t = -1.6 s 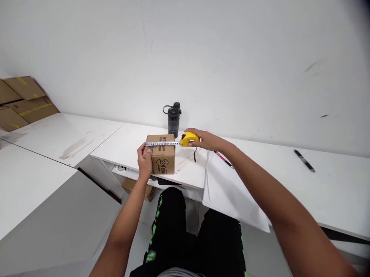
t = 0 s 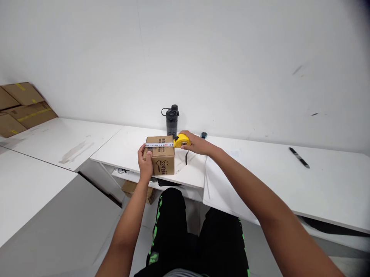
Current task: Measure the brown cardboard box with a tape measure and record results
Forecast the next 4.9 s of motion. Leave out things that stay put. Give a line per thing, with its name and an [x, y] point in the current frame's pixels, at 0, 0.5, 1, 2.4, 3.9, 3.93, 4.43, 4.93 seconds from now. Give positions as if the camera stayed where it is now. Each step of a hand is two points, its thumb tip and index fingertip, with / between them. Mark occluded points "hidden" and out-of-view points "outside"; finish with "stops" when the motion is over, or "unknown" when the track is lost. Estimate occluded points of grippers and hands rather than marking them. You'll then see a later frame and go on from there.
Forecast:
yellow tape measure: [182, 141] [182, 141] [182, 141] [182, 141] [194, 178] [194, 178] [208, 173] [209, 173]
red and black pen: [222, 156] [222, 156] [222, 156] [222, 156] [222, 156] [222, 156] [218, 147] [224, 156]
left hand: [148, 152]/[144, 145] [149, 151]/[145, 145] [149, 151]/[145, 145] [149, 151]/[145, 144] [187, 179]/[184, 168] [189, 177]/[188, 170] [214, 168]/[212, 166] [213, 170]/[213, 167]

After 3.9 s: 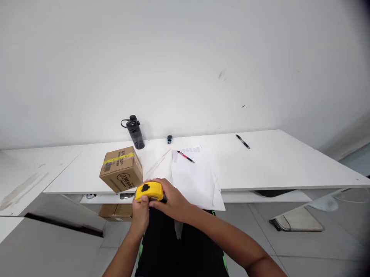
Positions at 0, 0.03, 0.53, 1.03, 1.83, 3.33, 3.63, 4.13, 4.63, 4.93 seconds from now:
yellow tape measure: [149, 191] [151, 190] [173, 178] stops
red and black pen: [186, 156] [186, 156] [180, 150] [185, 157] [185, 160] [186, 161] [187, 161] [189, 160] [180, 159] [187, 152]
left hand: [142, 193]/[144, 181] [145, 191]/[150, 182] [176, 173]/[176, 171] stops
right hand: [152, 205]/[150, 178] [156, 210]/[154, 178] [184, 157]/[185, 158] [177, 155]/[178, 159] [177, 160]/[179, 165] [178, 160]/[182, 166] [179, 159]/[183, 165] [180, 157]/[183, 162] [185, 157]/[183, 152] [192, 151]/[194, 147]

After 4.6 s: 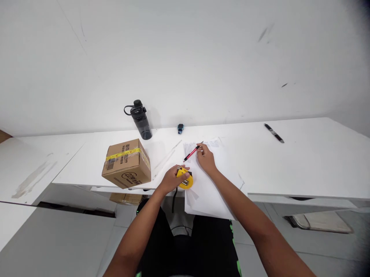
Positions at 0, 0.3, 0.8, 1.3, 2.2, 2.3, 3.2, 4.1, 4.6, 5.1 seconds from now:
yellow tape measure: [185, 178] [185, 179] [165, 197] [136, 224] [144, 148] [144, 149] [116, 178] stops
red and black pen: [193, 152] [202, 145] [190, 157] stops
left hand: [188, 174]/[189, 168] [188, 174]/[188, 169] [162, 214]/[165, 188] [111, 234]/[120, 222] [106, 159]/[110, 165] [103, 158]/[103, 165] [127, 144]/[125, 146] [127, 143]/[126, 148] [127, 144]/[127, 146] [127, 143]/[126, 139]
right hand: [199, 150]/[197, 145] [209, 144]/[210, 139] [184, 188]/[172, 175] [143, 233]/[137, 210] [142, 155]/[144, 146] [144, 159]/[147, 149] [100, 196]/[110, 172] stops

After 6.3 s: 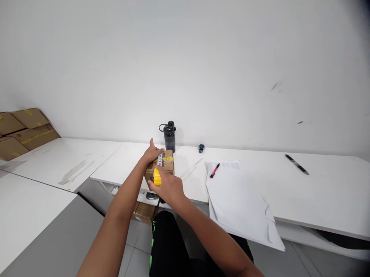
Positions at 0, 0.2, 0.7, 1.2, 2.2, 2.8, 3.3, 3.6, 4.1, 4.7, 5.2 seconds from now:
small brown cardboard box: [164, 164] [164, 164] [164, 164] [164, 164] [147, 175] [161, 183] [164, 183] [164, 179] [163, 178] [164, 184] [163, 179]
yellow tape measure: [157, 177] [157, 177] [158, 177] [158, 182] [215, 205] [143, 165] [152, 167] [186, 169] [190, 167] [146, 165] [168, 165]
left hand: [164, 149]/[151, 138] [164, 149]/[149, 137] [164, 149]/[153, 137] [161, 144]/[158, 144] [141, 178]/[137, 172] [148, 176]/[139, 169] [148, 177]/[145, 169] [148, 176]/[146, 167] [148, 174]/[146, 166] [148, 176]/[143, 167] [147, 175]/[145, 169]
right hand: [150, 182]/[156, 167] [151, 181]/[156, 166] [151, 181]/[157, 166] [153, 185]/[157, 171] [204, 195]/[206, 188] [147, 168]/[145, 158] [157, 169]/[154, 160] [188, 172]/[184, 164] [191, 172]/[187, 163] [148, 170]/[147, 160] [168, 169]/[166, 158]

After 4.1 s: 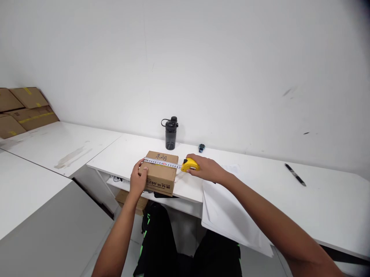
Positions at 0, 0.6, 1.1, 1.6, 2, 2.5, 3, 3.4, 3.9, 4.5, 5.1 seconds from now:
small brown cardboard box: [160, 172] [160, 179] [160, 174] [159, 171] [162, 158] stops
yellow tape measure: [190, 165] [148, 158] [169, 159] [190, 168] [192, 172] [198, 171] stops
red and black pen: [214, 172] [214, 172] [214, 172] [214, 172] [214, 172] [214, 169] [230, 174] stops
left hand: [145, 168]/[144, 159] [145, 169]/[141, 160] [144, 168]/[143, 162] [145, 167]/[143, 162] [154, 155]/[147, 152] [216, 189]/[217, 183] [215, 191]/[217, 186] [211, 186]/[212, 186] stops
right hand: [189, 170]/[186, 161] [145, 163]/[145, 153] [166, 164]/[166, 153] [189, 172]/[192, 164] [193, 169]/[196, 169] [223, 170]/[218, 168] [222, 166]/[215, 173] [215, 170]/[216, 178] [216, 170]/[217, 178] stops

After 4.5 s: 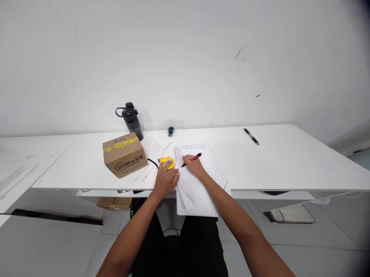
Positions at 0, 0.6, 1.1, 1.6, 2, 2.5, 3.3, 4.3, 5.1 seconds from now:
small brown cardboard box: [124, 154] [124, 154] [124, 154] [124, 154] [124, 154] [124, 154] [130, 181] [124, 185] [124, 185]
yellow tape measure: [166, 162] [166, 162] [166, 162] [166, 162] [165, 166] [166, 164] [151, 157] [157, 159] [135, 211]
red and black pen: [193, 159] [192, 160] [193, 159] [188, 156] [184, 154] [181, 168] stops
left hand: [178, 174]/[180, 174] [178, 174]/[181, 174] [178, 174]/[181, 175] [177, 178]/[179, 179] [170, 169]/[161, 161] [166, 175]/[152, 154] [126, 184]/[127, 167] [112, 167]/[111, 177] [131, 142]/[130, 150]
right hand: [183, 157]/[185, 165] [184, 156]/[186, 164] [184, 156]/[186, 164] [191, 156]/[192, 149] [189, 155]/[195, 145] [160, 169]/[167, 158] [142, 164]/[150, 151] [155, 168]/[154, 148] [124, 228]/[110, 219]

